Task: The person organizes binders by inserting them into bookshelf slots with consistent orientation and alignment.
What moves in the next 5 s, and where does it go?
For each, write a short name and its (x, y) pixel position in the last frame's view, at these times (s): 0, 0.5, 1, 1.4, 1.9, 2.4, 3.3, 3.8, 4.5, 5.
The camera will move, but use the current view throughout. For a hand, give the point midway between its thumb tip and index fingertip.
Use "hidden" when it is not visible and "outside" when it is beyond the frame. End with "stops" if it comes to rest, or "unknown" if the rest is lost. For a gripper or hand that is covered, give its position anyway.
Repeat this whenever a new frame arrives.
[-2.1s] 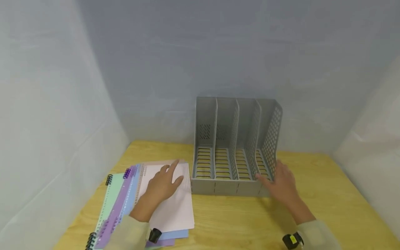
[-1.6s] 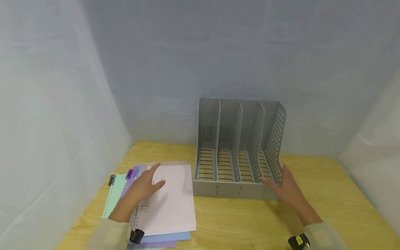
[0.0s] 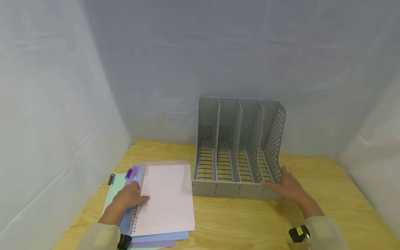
left hand: (141, 191) (142, 191) (143, 192) (143, 191) (145, 193) (144, 191) (145, 183) (148, 181) (151, 181) (150, 177)

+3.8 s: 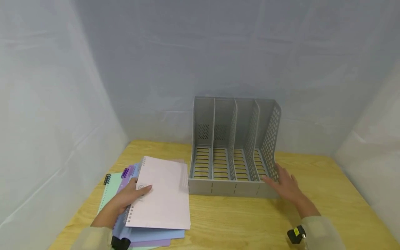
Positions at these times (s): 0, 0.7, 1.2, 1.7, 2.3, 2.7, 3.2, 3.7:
light pink spiral notebook: (161, 192) (162, 192) (162, 190) (162, 189) (159, 181) (157, 178) (157, 175) (159, 173)
left hand: (144, 181) (147, 180) (146, 177) (145, 175) (141, 170) (139, 169) stops

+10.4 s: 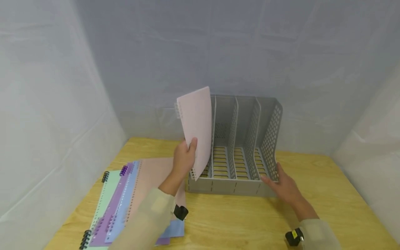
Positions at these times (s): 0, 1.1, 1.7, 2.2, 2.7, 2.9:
light pink spiral notebook: (197, 130) (201, 132) (206, 133) stops
left hand: (192, 140) (195, 139) (201, 139) stops

